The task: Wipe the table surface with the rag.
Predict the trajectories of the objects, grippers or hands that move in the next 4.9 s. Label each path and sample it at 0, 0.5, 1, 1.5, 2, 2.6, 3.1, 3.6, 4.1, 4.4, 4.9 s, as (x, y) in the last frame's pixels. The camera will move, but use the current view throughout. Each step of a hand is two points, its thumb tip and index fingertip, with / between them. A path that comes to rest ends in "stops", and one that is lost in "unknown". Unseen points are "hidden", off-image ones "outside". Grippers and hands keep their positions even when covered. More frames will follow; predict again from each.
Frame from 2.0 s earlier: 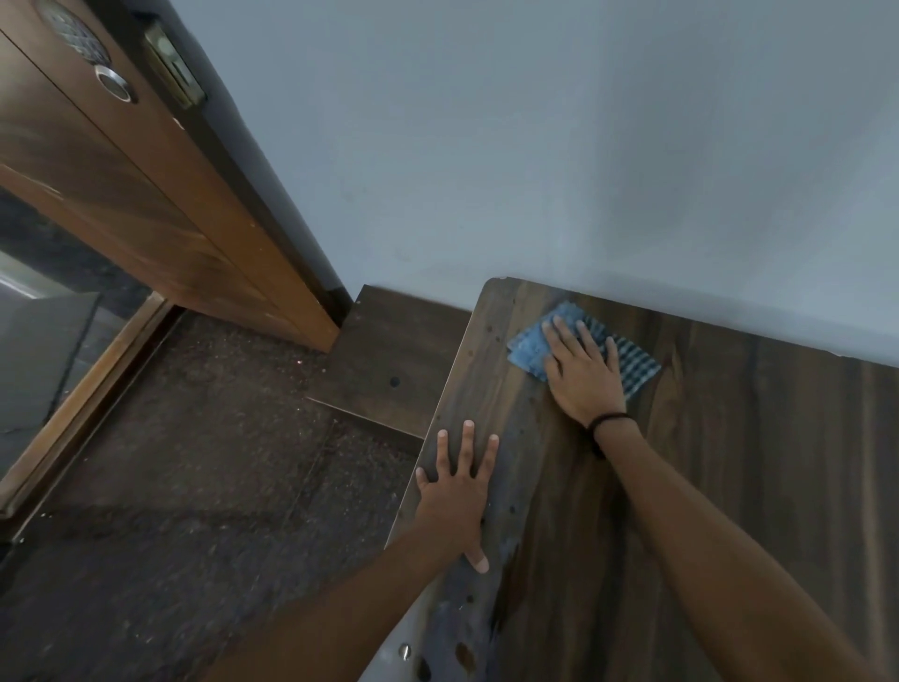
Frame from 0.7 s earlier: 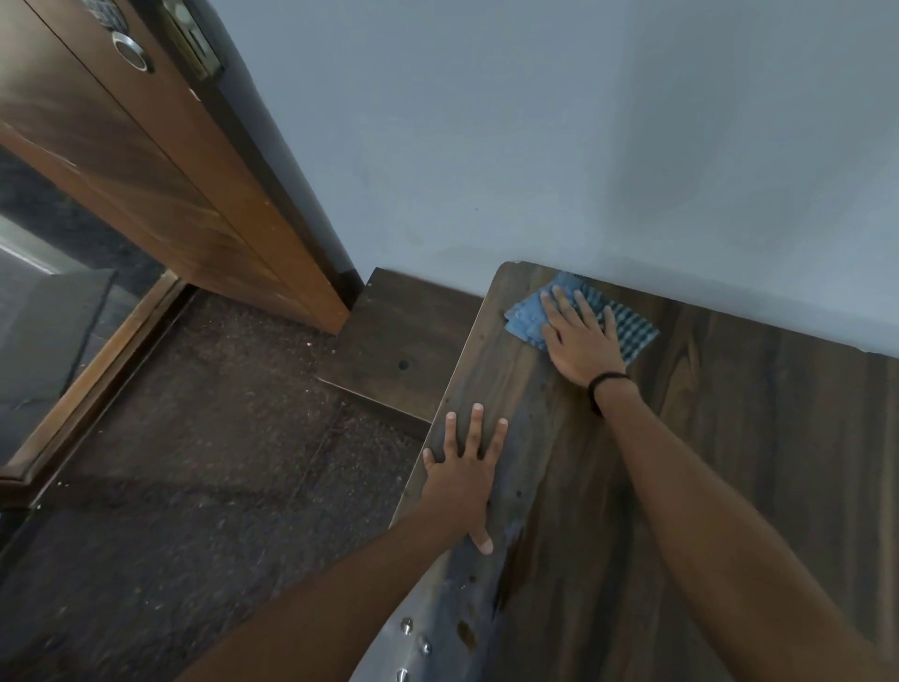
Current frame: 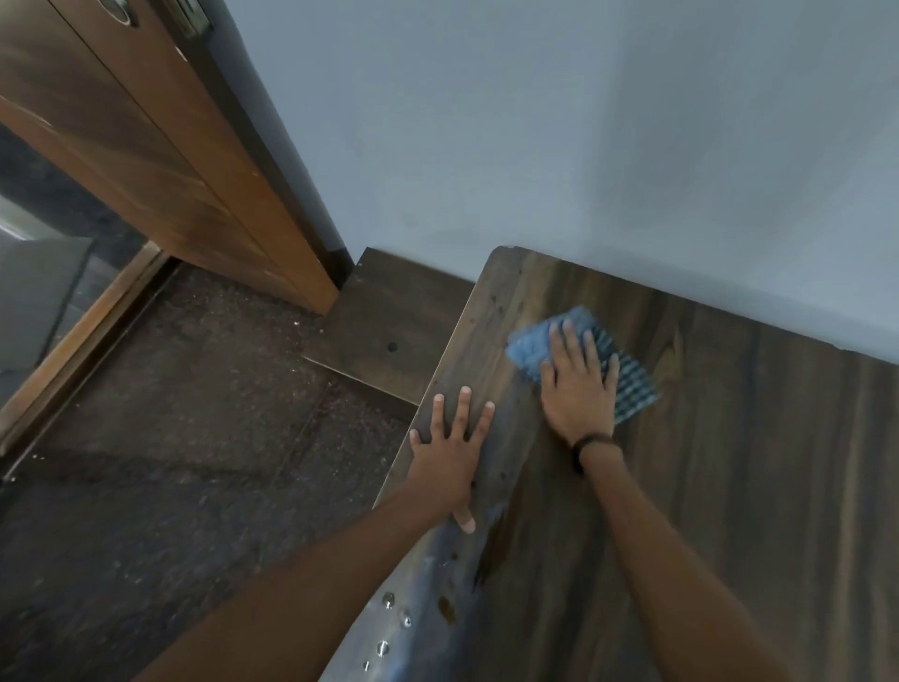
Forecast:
blue checkered rag: (582, 366) (584, 390) (556, 480) (587, 408) (557, 391) (551, 404) (549, 449) (553, 424) (565, 461) (525, 531) (520, 552)
left hand: (465, 531)/(484, 401) (455, 533)/(472, 407) (432, 528)/(468, 406) (431, 530)/(465, 406) (433, 529)/(464, 406) (436, 527)/(469, 405) (440, 530)/(458, 398) (437, 533)/(458, 400) (435, 535)/(458, 402) (458, 539)/(459, 427) (548, 597)/(541, 522)
right hand: (549, 361)/(559, 329) (548, 378)/(547, 357) (592, 454)/(606, 432) (620, 383)/(619, 377) (535, 442)/(537, 428) (514, 403)/(524, 370) (508, 449)/(527, 416) (514, 421)/(535, 388) (524, 444)/(548, 414) (583, 601)/(592, 570) (630, 631)/(662, 595)

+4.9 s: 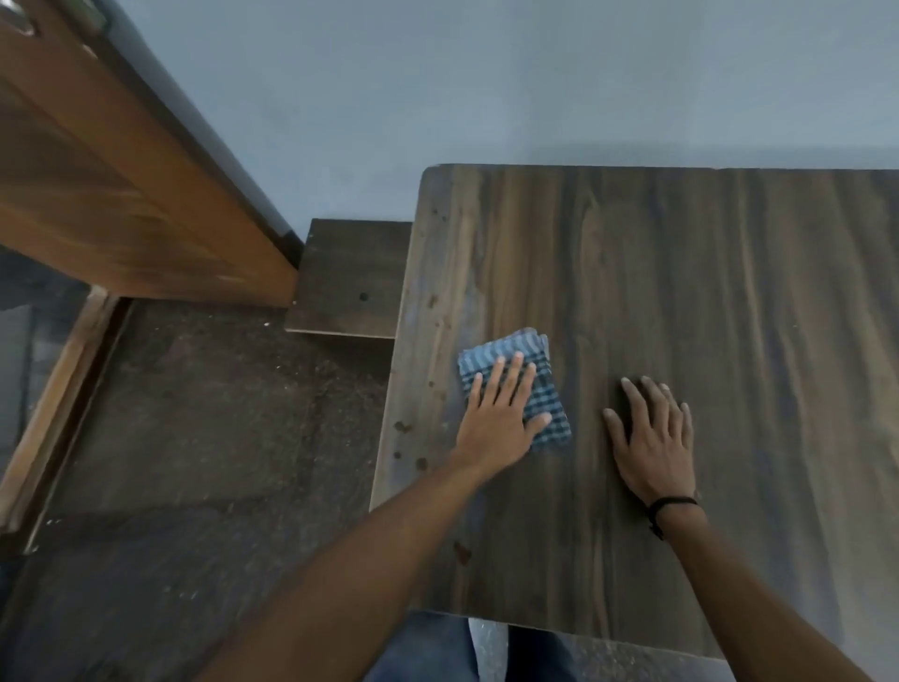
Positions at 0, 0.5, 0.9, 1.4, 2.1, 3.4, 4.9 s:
blue checkered rag: (514, 391) (489, 313) (497, 361) (491, 362) (481, 372) (485, 298) (472, 186)
left hand: (545, 412)/(524, 365) (522, 327)/(496, 288) (530, 381)/(508, 336) (522, 381)/(500, 337) (515, 391)/(492, 341) (515, 311)/(493, 276) (498, 184)/(477, 162)
right hand: (612, 415)/(630, 387) (613, 415)/(633, 388) (613, 413)/(632, 386) (613, 413)/(632, 386) (566, 364)/(582, 299) (569, 373)/(575, 296) (569, 373)/(573, 294)

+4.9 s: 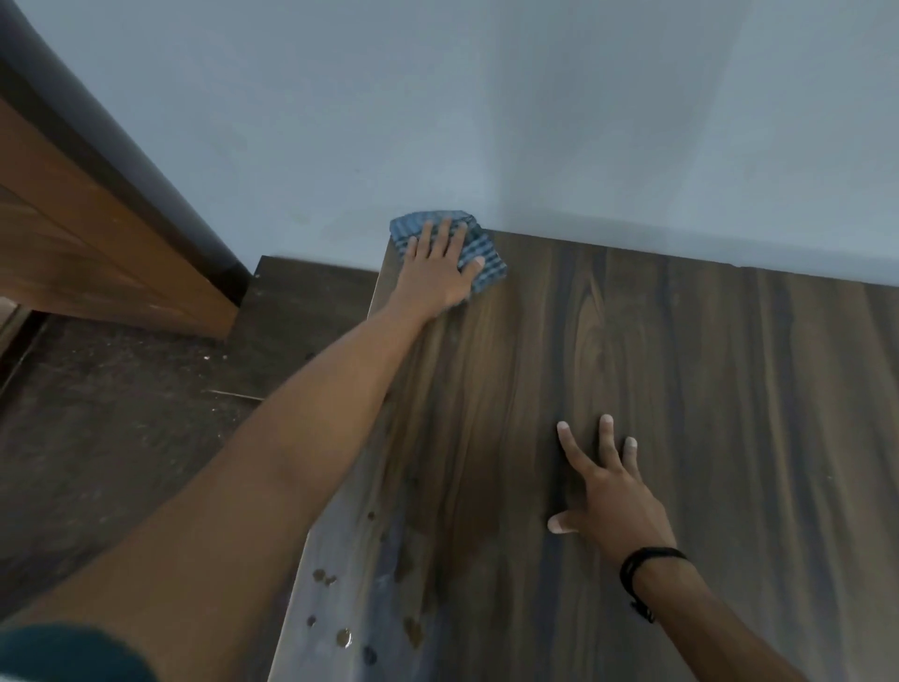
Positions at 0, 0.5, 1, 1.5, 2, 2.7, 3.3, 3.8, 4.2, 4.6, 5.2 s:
blue checkered rag: (448, 255) (461, 284) (451, 268) (442, 357) (442, 445) (419, 513) (469, 257) (448, 373) (465, 288) (390, 613) outside
left hand: (479, 258)/(457, 226) (492, 300)/(472, 261) (484, 279)/(465, 245) (474, 373)/(458, 326) (473, 477)/(462, 423) (451, 551)/(440, 483) (499, 251)/(480, 222) (477, 387)/(461, 338) (493, 298)/(475, 264) (427, 657)/(409, 579) outside/(435, 643)

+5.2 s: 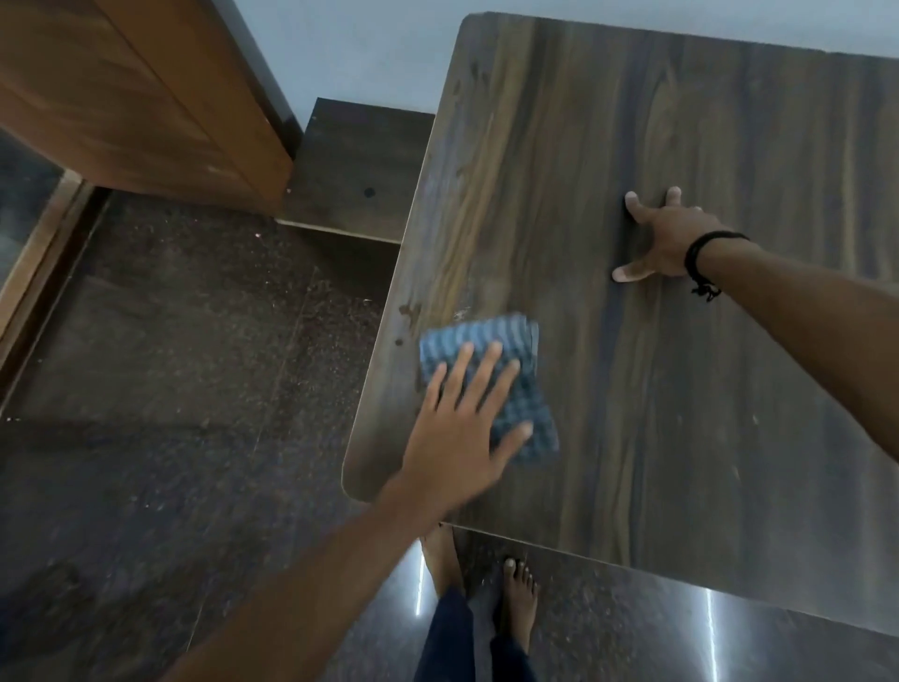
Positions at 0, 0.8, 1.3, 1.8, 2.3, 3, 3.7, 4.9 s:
blue checkered rag: (487, 388) (508, 426) (523, 322) (580, 341) (508, 316) (516, 312) (486, 350) (470, 486)
left hand: (524, 419)/(508, 358) (545, 456)/(529, 390) (545, 386)/(519, 336) (534, 306)/(547, 296) (559, 333)/(536, 284) (558, 309)/(537, 254) (521, 352)/(505, 299) (509, 501)/(506, 439)

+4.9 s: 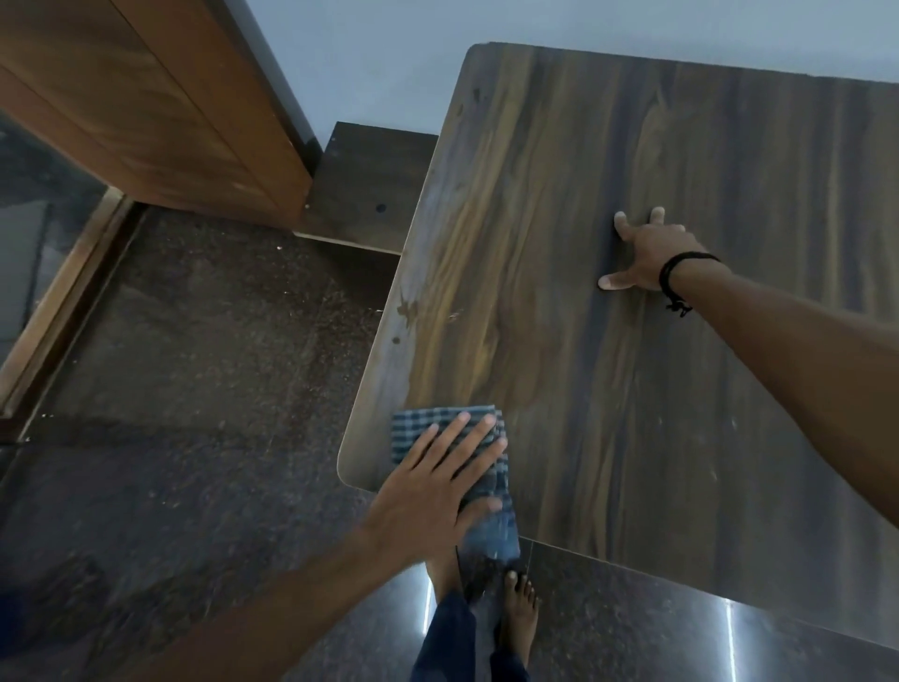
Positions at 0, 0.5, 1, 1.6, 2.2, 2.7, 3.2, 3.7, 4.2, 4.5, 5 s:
blue checkered rag: (458, 481) (541, 310) (535, 290) (501, 446) (518, 399) (473, 473) (432, 447) (427, 338) (400, 431) (444, 271) (432, 323)
left hand: (494, 497)/(494, 438) (580, 308)/(567, 265) (565, 280)/(554, 239) (532, 444)/(536, 394) (557, 398)/(557, 348) (509, 474)/(502, 418) (462, 445)/(451, 394) (452, 332)/(447, 290) (426, 426)/(425, 378) (467, 265)/(463, 230) (459, 316)/(460, 276)

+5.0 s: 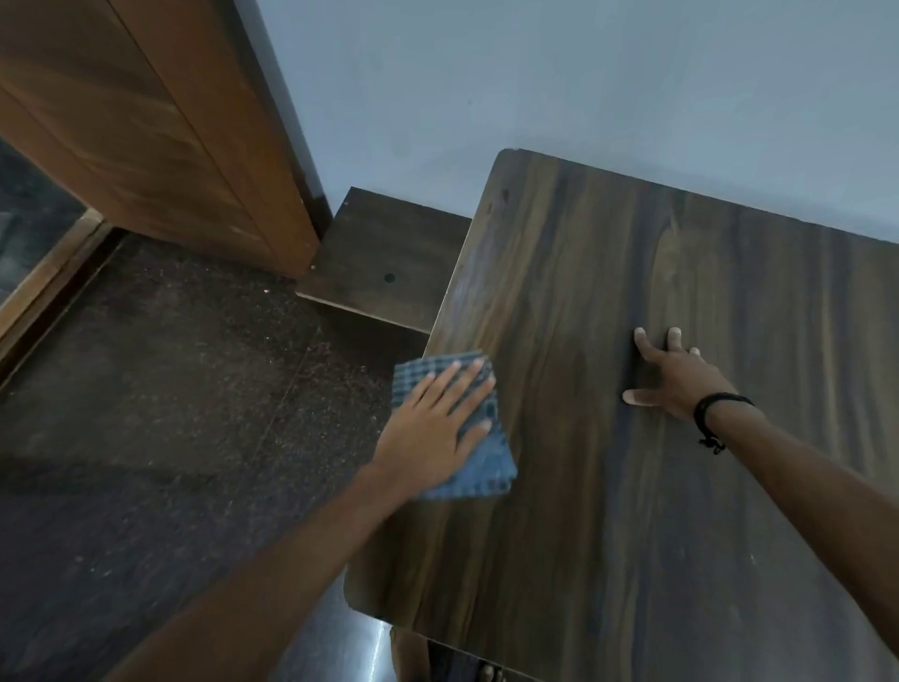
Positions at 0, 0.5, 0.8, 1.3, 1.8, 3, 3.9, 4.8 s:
blue checkered rag: (454, 426) (480, 377) (495, 290) (487, 339) (508, 238) (516, 318) (551, 312) (527, 189)
left hand: (484, 423)/(485, 378) (509, 372)/(506, 330) (527, 284)/(520, 249) (514, 335)/(506, 296) (535, 231)/(525, 201) (541, 315)/(538, 283) (581, 310)/(579, 275) (542, 167)/(526, 143)
right hand: (622, 395)/(638, 328) (622, 397)/(637, 327) (624, 398)/(599, 312) (586, 316)/(583, 243) (587, 319)/(582, 246) (632, 295)/(662, 232) (638, 299)/(668, 239) (639, 302)/(668, 239)

